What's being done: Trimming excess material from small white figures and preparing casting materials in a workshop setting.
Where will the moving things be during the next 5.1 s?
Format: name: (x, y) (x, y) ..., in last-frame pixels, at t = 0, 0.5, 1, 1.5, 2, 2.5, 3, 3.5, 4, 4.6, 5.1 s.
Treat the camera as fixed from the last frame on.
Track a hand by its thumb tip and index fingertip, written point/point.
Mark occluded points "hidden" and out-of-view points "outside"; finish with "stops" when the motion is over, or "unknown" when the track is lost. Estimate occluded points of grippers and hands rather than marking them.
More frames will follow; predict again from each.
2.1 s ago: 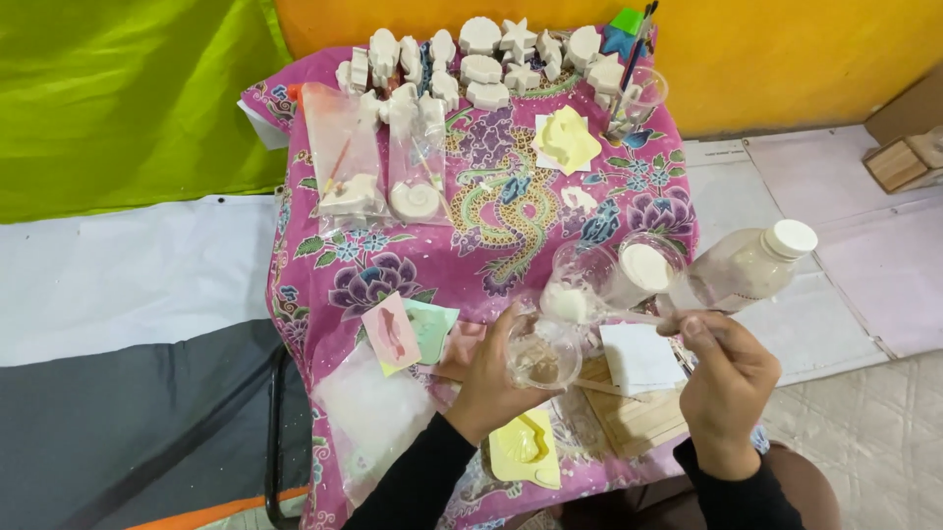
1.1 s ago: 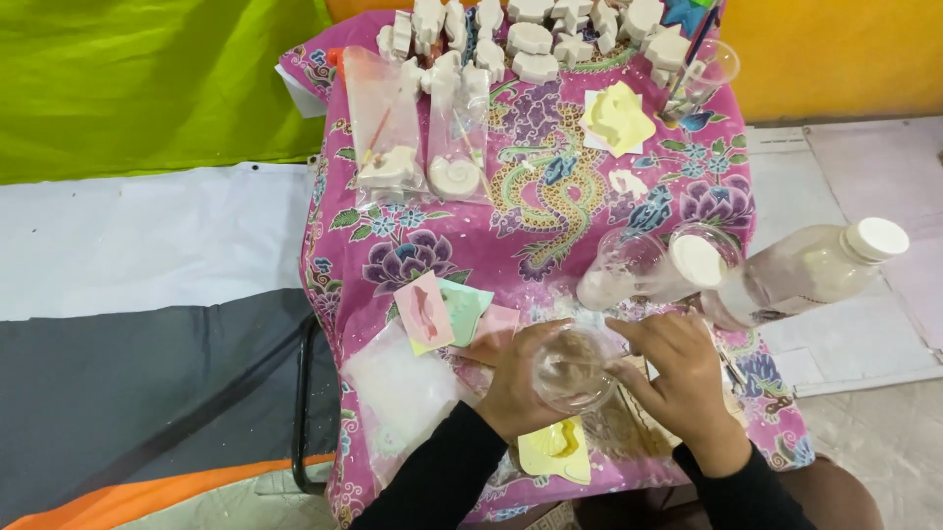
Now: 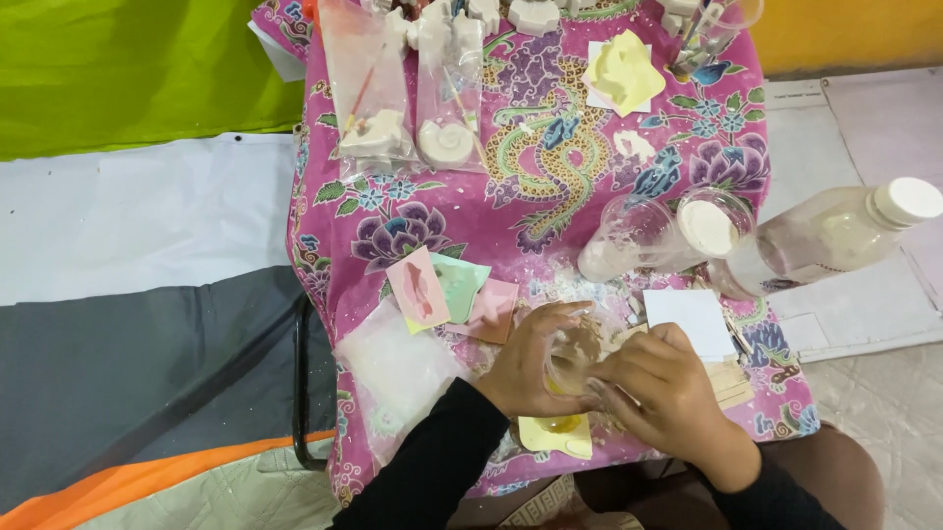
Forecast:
wooden stirring stick: (585, 374) (578, 363) (580, 361) (593, 354) (601, 363) (586, 346) (587, 348) (575, 348) (572, 346) (567, 348) (578, 337)
left hand: (598, 406)/(584, 326) (603, 404)/(581, 324) (602, 404)/(578, 325) (605, 406)/(579, 323) (605, 408)/(585, 322) (604, 408)/(587, 324) (607, 408)/(582, 320) (607, 397)/(570, 326) (604, 392)/(564, 319) stops
right hand: (594, 380)/(591, 374) (594, 368)/(583, 371) (598, 356)/(573, 336) (617, 355)/(611, 361) (633, 358)/(626, 371) (602, 349)/(604, 355) (609, 350)/(592, 356) (592, 353)/(593, 364) (586, 358)/(585, 366) (580, 349)/(587, 361) (593, 335)/(596, 347)

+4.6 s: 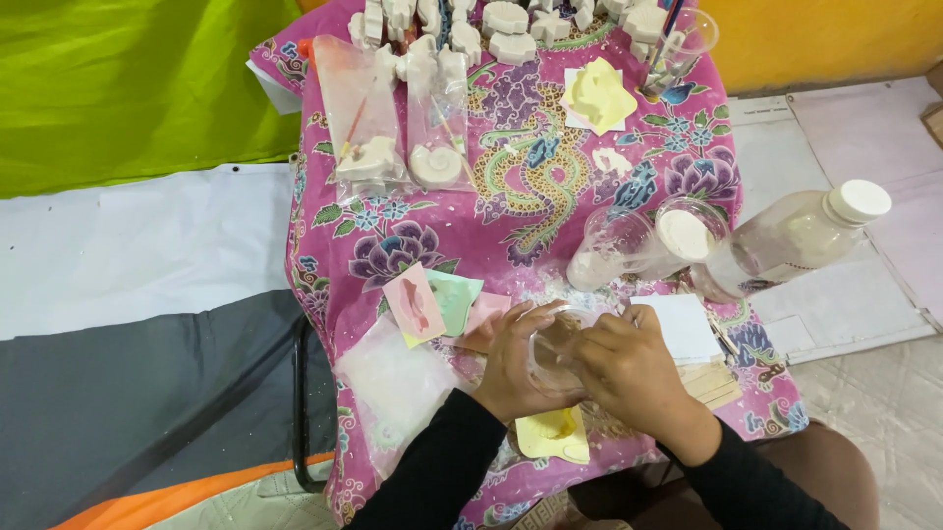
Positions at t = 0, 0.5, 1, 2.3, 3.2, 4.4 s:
clear plastic mixing cup: (558, 353) (558, 352) (559, 352) (560, 352) (538, 350) (540, 350)
left hand: (595, 389)/(552, 324) (591, 387)/(551, 322) (590, 401)/(554, 323) (595, 395)/(552, 323) (589, 369)/(543, 341) (590, 368)/(545, 336)
right hand: (569, 353)/(576, 364) (581, 339)/(584, 350) (589, 341)/(582, 347) (585, 340)/(587, 348) (580, 360)/(574, 348) (569, 349)/(563, 345)

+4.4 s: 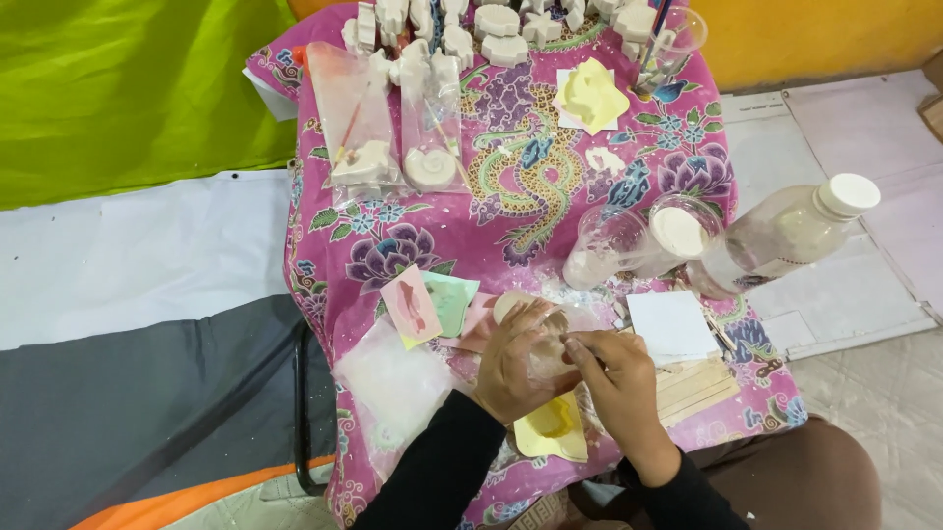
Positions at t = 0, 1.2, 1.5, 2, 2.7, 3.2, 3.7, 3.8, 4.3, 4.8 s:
wooden stirring stick: (554, 340) (553, 328) (551, 334) (554, 328) (549, 346) (560, 341) (538, 344) (544, 344) (546, 319) (549, 337)
right hand: (569, 346)/(563, 342) (583, 335)/(565, 343) (567, 337)/(558, 342) (573, 335)/(570, 347) (571, 353)/(564, 359) (578, 339)/(568, 337) (557, 354)/(548, 354) (570, 347)/(559, 350) (562, 333)/(565, 342) (561, 351)/(570, 357)

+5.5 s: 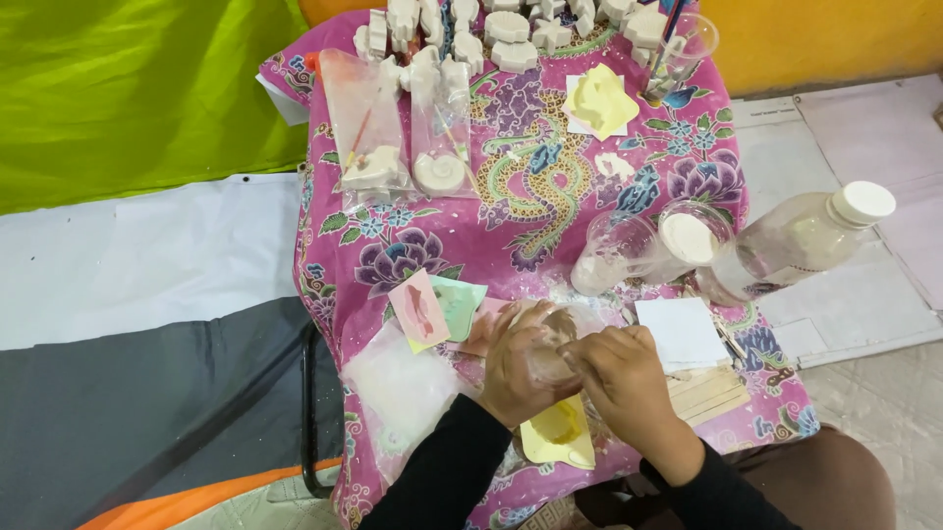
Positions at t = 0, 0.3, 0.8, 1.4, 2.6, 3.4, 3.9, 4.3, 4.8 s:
wooden stirring stick: (554, 344) (555, 332) (559, 326) (559, 337) (561, 338) (554, 351) (559, 334) (561, 353) (547, 348)
left hand: (593, 374)/(543, 333) (594, 370)/(544, 331) (598, 376)/(548, 329) (592, 369)/(543, 332) (592, 369)/(544, 333) (592, 371)/(551, 343) (595, 370)/(553, 340) (598, 368)/(545, 333) (582, 369)/(531, 318)
right hand: (573, 358)/(570, 359) (597, 349)/(570, 354) (596, 336)/(577, 343) (582, 345)/(576, 349) (583, 343)/(579, 346) (565, 353)/(574, 367) (574, 343)/(572, 350) (587, 353)/(576, 347) (566, 363)/(568, 366)

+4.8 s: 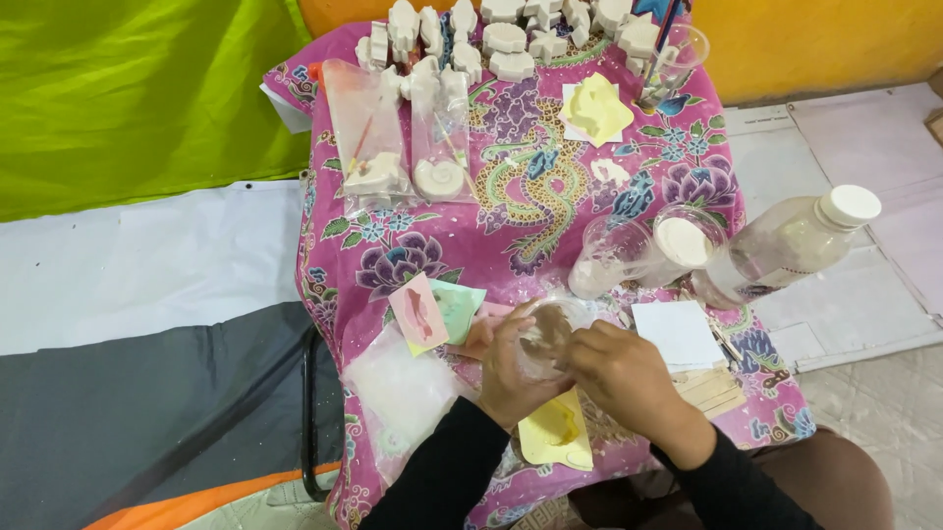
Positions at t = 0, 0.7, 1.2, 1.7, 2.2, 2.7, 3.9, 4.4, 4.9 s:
clear plastic mixing cup: (551, 339) (545, 340) (545, 337) (502, 324) (470, 405) (488, 380) (514, 403) (519, 398) (523, 402)
yellow square silicone mold: (556, 431) (556, 431) (556, 431) (556, 431) (553, 383) (554, 365) (561, 360) stops
wooden stirring stick: (547, 350) (545, 343) (539, 330) (513, 333) (480, 399) (498, 369) (528, 413) (525, 397) (539, 396)
left hand: (581, 371)/(531, 320) (581, 372)/(526, 314) (578, 370)/(524, 310) (535, 364)/(466, 304) (526, 445)/(436, 381) (537, 424)/(452, 363) (564, 432)/(514, 387) (561, 434)/(511, 384) (566, 444)/(521, 379)
right hand: (565, 365)/(567, 368) (561, 346)/(566, 348) (557, 339)/(561, 341) (574, 404)/(580, 369) (568, 370)/(569, 343) (561, 364)/(570, 332) (547, 423)/(539, 413) (548, 402)/(536, 403) (559, 418)/(548, 397)

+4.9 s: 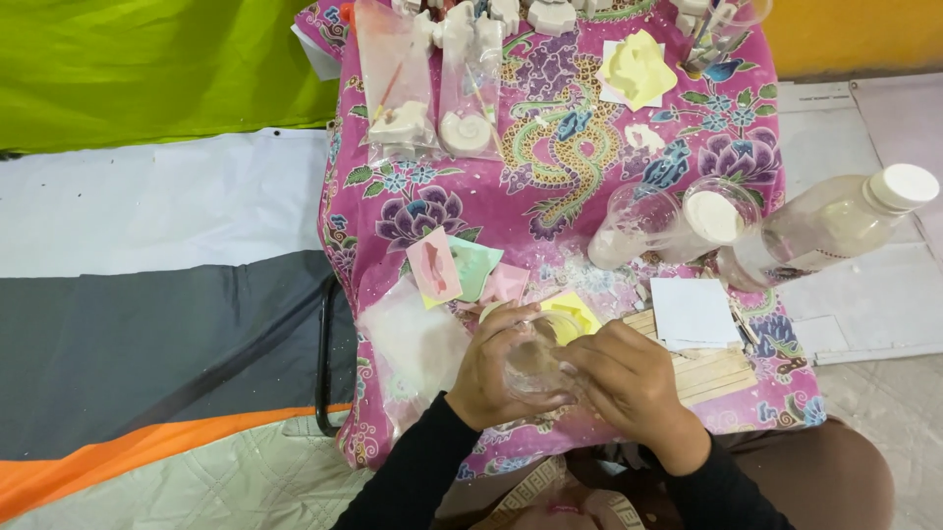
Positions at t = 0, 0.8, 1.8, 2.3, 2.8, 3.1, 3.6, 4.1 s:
clear plastic mixing cup: (532, 355) (543, 348) (548, 353) (546, 356) (548, 357) (542, 342) (529, 330) (540, 331)
wooden stirring stick: (548, 349) (555, 367) (540, 353) (543, 356) (550, 350) (564, 353) (573, 341) (579, 339)
left hand: (570, 398)/(532, 332) (587, 387)/(550, 327) (585, 399)/(544, 323) (582, 402)/(537, 325) (585, 401)/(539, 322) (596, 385)/(556, 332) (594, 358)/(571, 336) (584, 361)/(527, 308)
right hand: (566, 372)/(557, 350) (565, 381)/(562, 369) (570, 368)/(562, 363) (565, 369)/(559, 365) (574, 361)/(559, 357) (588, 367)/(576, 354) (596, 345)/(584, 342) (623, 341)/(613, 336)

